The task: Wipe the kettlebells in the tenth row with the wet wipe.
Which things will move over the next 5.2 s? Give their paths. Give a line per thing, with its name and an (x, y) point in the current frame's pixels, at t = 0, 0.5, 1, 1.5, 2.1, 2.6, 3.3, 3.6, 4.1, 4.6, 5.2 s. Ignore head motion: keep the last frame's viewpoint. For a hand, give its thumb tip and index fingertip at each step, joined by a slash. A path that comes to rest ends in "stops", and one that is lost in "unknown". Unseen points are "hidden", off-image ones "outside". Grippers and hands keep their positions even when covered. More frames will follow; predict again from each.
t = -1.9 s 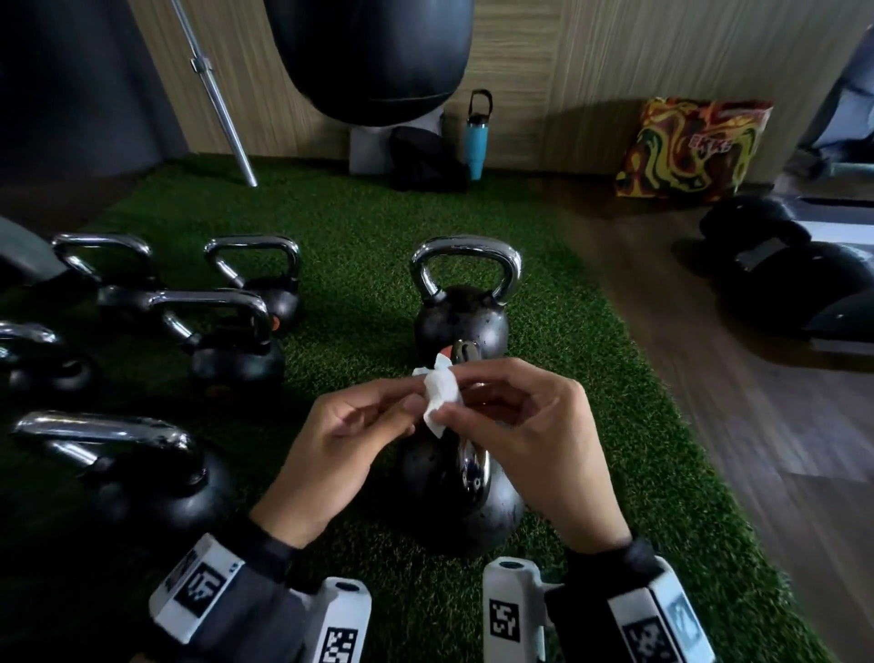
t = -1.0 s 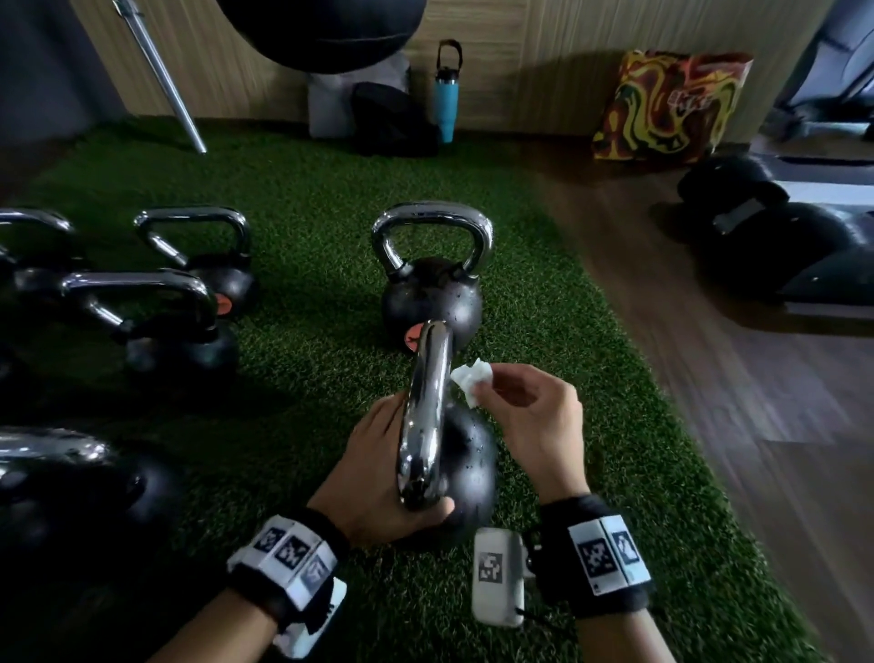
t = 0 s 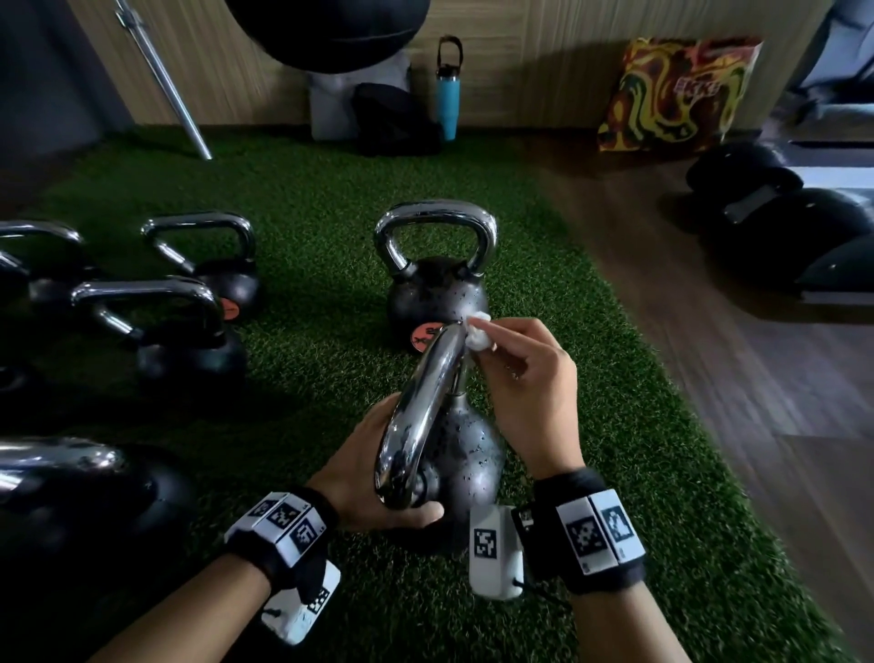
white wet wipe: (478, 332) (443, 395) (418, 503) (428, 469) (437, 438) (450, 398) (473, 361) (460, 381) (478, 338) (499, 357) (529, 406)
left hand: (438, 516)/(419, 410) (445, 511)/(431, 400) (441, 531)/(423, 405) (445, 528)/(430, 409) (452, 526)/(435, 402) (451, 521)/(430, 393) (446, 526)/(422, 397) (439, 525)/(417, 397) (451, 477)/(424, 353) (406, 482)/(437, 351) (395, 422)/(429, 347)
right hand: (475, 350)/(475, 319) (437, 410)/(447, 397) (412, 513)/(427, 500) (437, 468)/(420, 465) (418, 459)/(416, 430) (440, 412)/(454, 397) (459, 373)/(474, 374) (449, 386)/(457, 390) (467, 349)/(446, 315) (488, 377)/(468, 338) (529, 415)/(505, 387)

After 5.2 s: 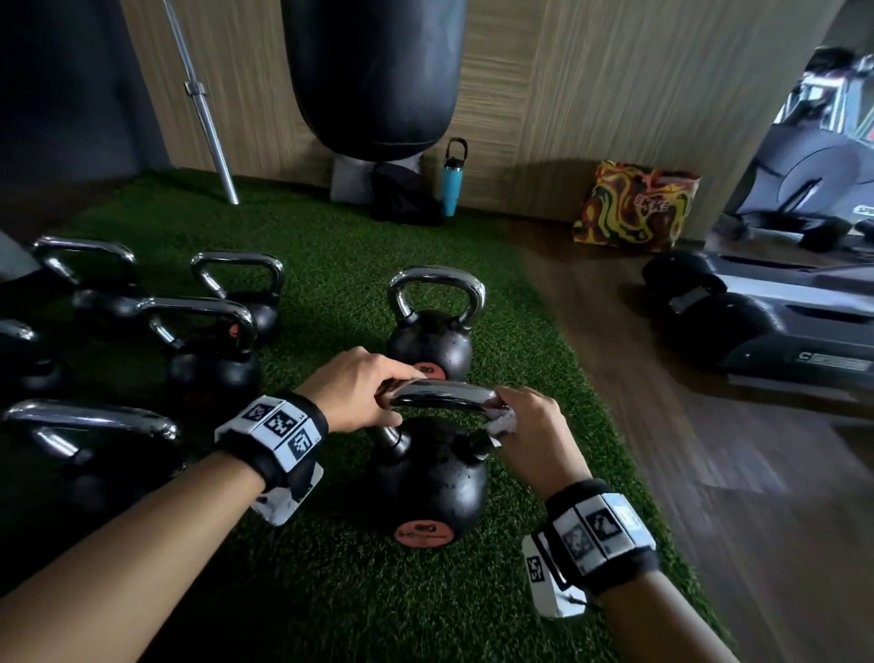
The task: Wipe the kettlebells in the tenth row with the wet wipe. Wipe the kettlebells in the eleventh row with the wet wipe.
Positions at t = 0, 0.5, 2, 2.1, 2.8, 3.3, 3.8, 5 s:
white wet wipe: (501, 424) (502, 334) (458, 255) (458, 255) (445, 264) (462, 274) (485, 294) (457, 281)
black kettlebell with chrome handle: (432, 468) (448, 485) (448, 485) (448, 485) hidden hidden hidden hidden
left hand: (400, 426)/(432, 372) (408, 352)/(418, 336) (462, 357)/(451, 318) (462, 358)/(451, 317) (462, 356)/(450, 317) (463, 354)/(450, 316) (463, 355)/(450, 317) (450, 268)/(463, 281)
right hand: (500, 431)/(485, 408) (497, 336)/(488, 318) (455, 254)/(459, 245) (457, 252)/(458, 248) (448, 267)/(443, 248) (465, 277)/(461, 270) (485, 294)/(486, 298) (457, 284)/(469, 277)

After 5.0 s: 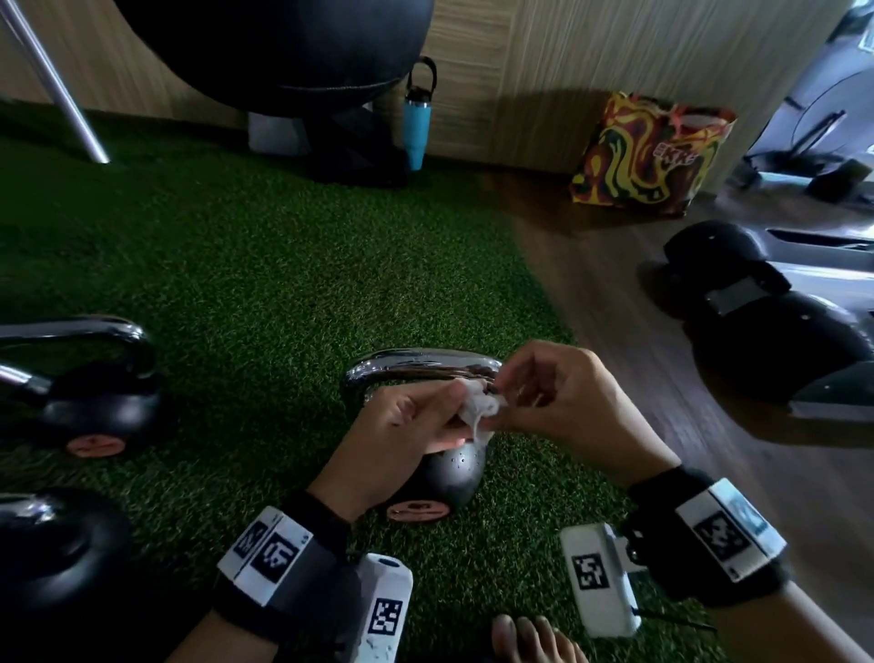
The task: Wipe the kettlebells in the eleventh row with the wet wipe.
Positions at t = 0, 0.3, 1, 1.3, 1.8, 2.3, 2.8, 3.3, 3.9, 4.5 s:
white wet wipe: (477, 406) (460, 402) (412, 352) (384, 356) (348, 413) (358, 391) (407, 364) (412, 336) (418, 325) (418, 444)
black kettlebell with chrome handle: (427, 444) (427, 444) (425, 436) stops
left hand: (464, 386)/(484, 392) (447, 395)/(456, 375) (406, 351)/(409, 328) (376, 364)/(374, 339) (347, 417)/(352, 414) (373, 390)/(367, 402) (409, 349)/(405, 365) (414, 344)/(408, 334) (416, 332)/(412, 318) (414, 453)/(414, 427)
right hand: (479, 420)/(497, 392) (461, 417)/(493, 380) (448, 424)/(458, 409) (447, 424)/(461, 405) (452, 433)/(458, 407) (459, 468)/(478, 446) (439, 431)/(446, 393) (415, 432)/(437, 390) stops

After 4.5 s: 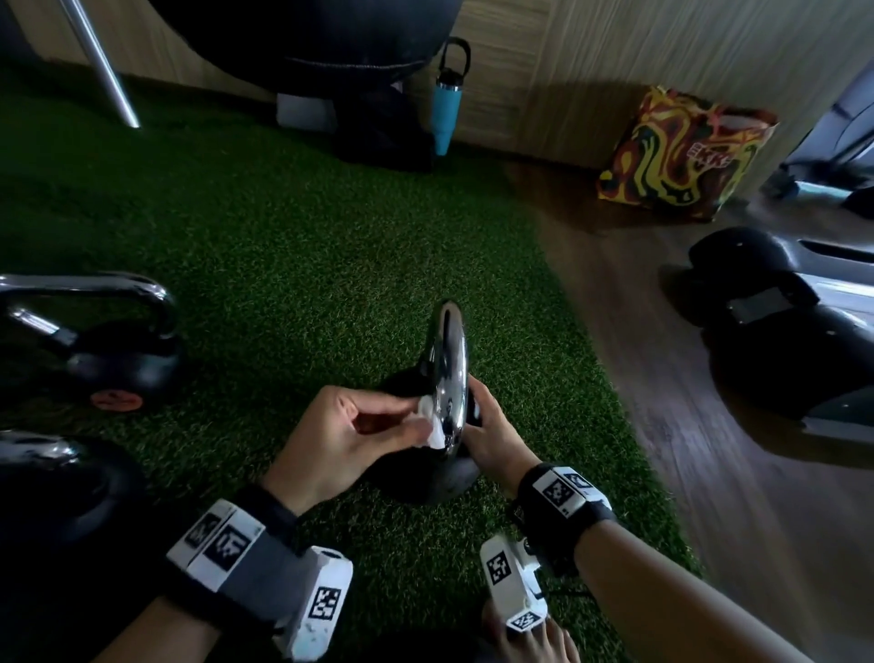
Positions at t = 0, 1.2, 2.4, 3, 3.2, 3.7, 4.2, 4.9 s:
white wet wipe: (429, 422) (425, 358) (496, 366) (471, 354) (477, 339) (465, 337) (421, 398) (419, 439)
left hand: (424, 431)/(425, 406) (409, 370)/(411, 336) (459, 449)/(432, 379) unknown
right hand: (426, 415)/(449, 375) (439, 374)/(444, 346) (492, 365)/(501, 356) (471, 346)/(471, 347) (475, 336)/(475, 330) (480, 340)/(474, 325) (427, 406)/(434, 385) (421, 431)/(423, 417)

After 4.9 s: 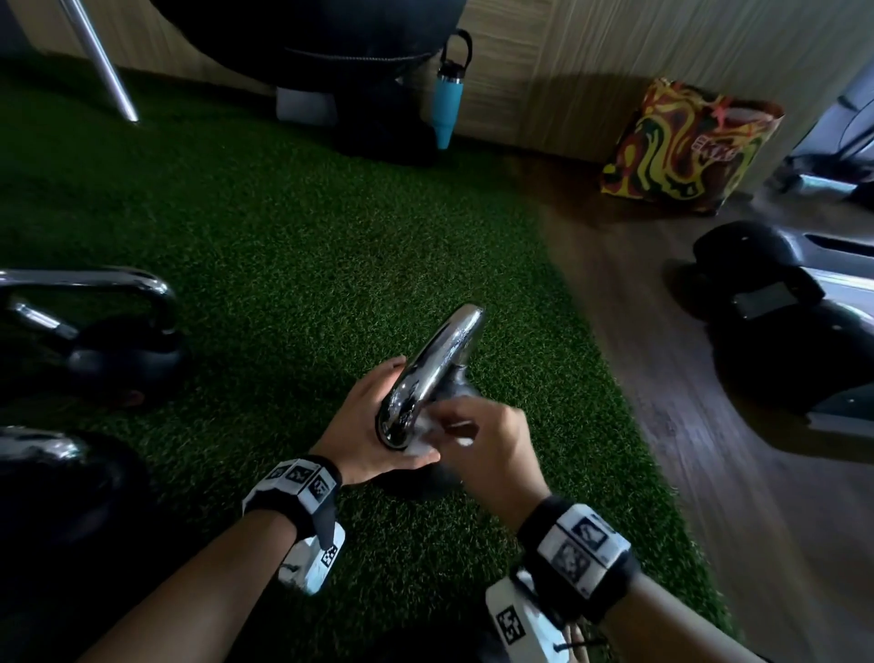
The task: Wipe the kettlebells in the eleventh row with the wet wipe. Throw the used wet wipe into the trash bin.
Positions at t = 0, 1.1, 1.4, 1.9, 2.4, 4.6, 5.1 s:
white wet wipe: (423, 435) (445, 379) (475, 337) (479, 336) hidden outside hidden
black kettlebell with chrome handle: (426, 405) (426, 406) (430, 407) (431, 404) (432, 404) (392, 431) (392, 431)
right hand: (426, 427)/(428, 412) (440, 384)/(425, 361) (463, 352)/(467, 338) (466, 337)/(488, 330) (458, 350)/(484, 343) outside unknown

